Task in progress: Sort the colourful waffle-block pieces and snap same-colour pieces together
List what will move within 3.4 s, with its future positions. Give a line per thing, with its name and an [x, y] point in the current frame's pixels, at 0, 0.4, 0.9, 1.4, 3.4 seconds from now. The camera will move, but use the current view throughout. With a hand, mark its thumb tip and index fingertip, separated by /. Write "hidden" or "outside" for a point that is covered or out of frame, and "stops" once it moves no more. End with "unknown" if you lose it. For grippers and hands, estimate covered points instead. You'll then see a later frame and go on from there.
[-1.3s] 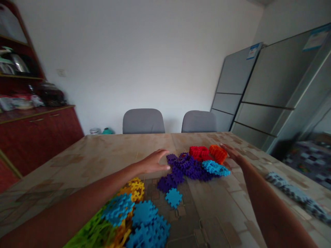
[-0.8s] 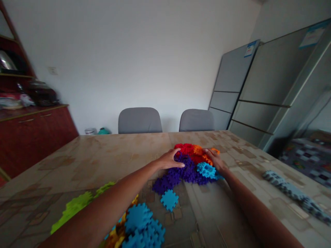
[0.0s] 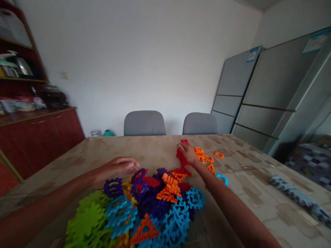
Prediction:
pile of colourful waffle-block pieces: [147, 203] [151, 197] [155, 196] [158, 197] [143, 215]
left hand: [136, 164]/[140, 169] [140, 171]/[141, 172] [145, 165]/[149, 163] [150, 163]/[150, 161] [160, 157]/[161, 156]
right hand: [175, 146]/[175, 146] [181, 144]/[183, 142] [161, 161]/[163, 164] [180, 147]/[181, 143] [152, 165]/[153, 162]

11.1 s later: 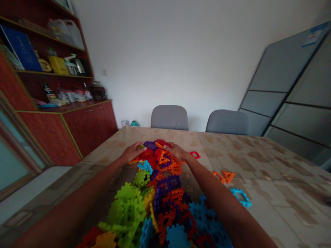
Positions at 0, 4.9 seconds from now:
left hand: [145, 147]/[144, 144] [164, 141]/[164, 138]

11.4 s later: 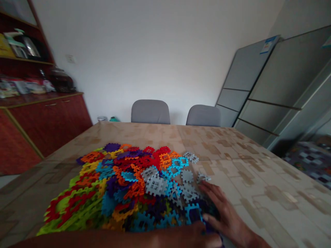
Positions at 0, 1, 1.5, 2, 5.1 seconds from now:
pile of colourful waffle-block pieces: [132, 187] [124, 193] [123, 194] [128, 199] [119, 197]
bunch of grey waffle-block pieces: [173, 183] [148, 181] [142, 177] stops
right hand: [203, 212]/[198, 189] [154, 193]/[148, 171] [164, 186]/[155, 170] [199, 244]/[185, 210] outside

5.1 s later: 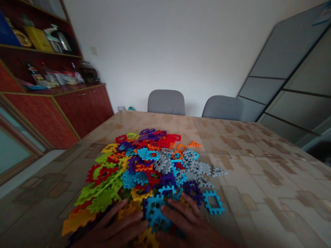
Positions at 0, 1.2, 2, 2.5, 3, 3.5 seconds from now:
pile of colourful waffle-block pieces: [142, 176] [143, 173] [140, 172] [141, 173] [144, 173] [143, 168]
bunch of grey waffle-block pieces: [184, 164] [181, 155] stops
left hand: [128, 243]/[145, 240] [155, 217]/[163, 214] [159, 227]/[169, 227] [134, 210]/[149, 202] [107, 234]/[124, 195] [101, 177]/[109, 164]
right hand: [171, 247]/[156, 227] [194, 175]/[193, 164] [181, 203]/[175, 181] [175, 224]/[169, 187] [171, 216]/[161, 197] outside/[120, 228]

